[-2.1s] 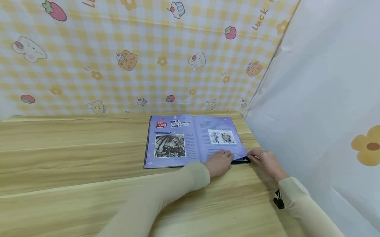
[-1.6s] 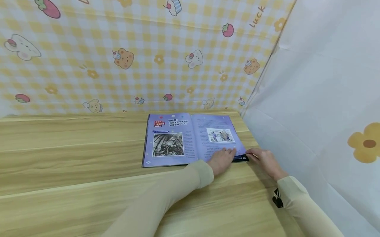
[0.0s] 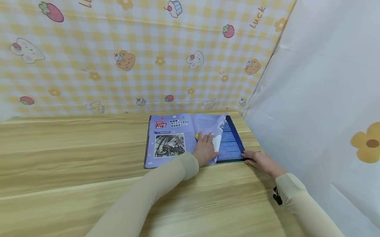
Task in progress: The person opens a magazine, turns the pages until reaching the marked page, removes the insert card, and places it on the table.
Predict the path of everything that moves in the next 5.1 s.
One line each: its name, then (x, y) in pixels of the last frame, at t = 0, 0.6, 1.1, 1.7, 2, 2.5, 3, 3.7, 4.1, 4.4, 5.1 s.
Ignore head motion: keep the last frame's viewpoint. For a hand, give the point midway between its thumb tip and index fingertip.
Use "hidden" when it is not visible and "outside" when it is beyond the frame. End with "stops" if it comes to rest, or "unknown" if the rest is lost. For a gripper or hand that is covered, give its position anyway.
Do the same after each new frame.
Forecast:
left hand: (213, 148) (190, 153) (175, 161) (173, 167) (186, 163) (221, 163) (228, 160) (233, 154) (231, 155) (226, 152) (198, 152)

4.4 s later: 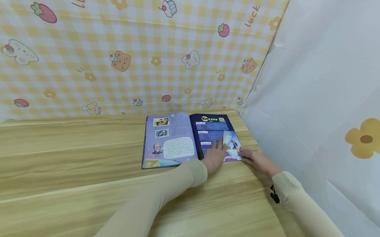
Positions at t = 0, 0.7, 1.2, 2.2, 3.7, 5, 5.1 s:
left hand: (224, 150) (195, 151) (174, 157) (169, 164) (223, 147) (174, 149) (172, 152)
right hand: (239, 157) (240, 156) (240, 156) (242, 156) (245, 149) (238, 157) (238, 157)

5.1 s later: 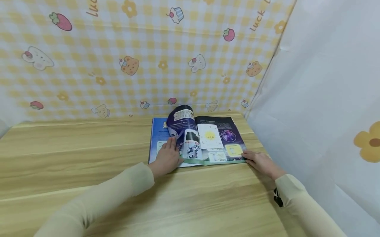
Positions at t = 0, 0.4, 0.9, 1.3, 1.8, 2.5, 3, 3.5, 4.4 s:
left hand: (178, 153) (174, 159) (171, 166) (167, 164) (164, 166) (184, 165) (180, 162) stops
right hand: (243, 159) (243, 157) (241, 155) (241, 154) (241, 155) (224, 141) (214, 140) (215, 141) (221, 138)

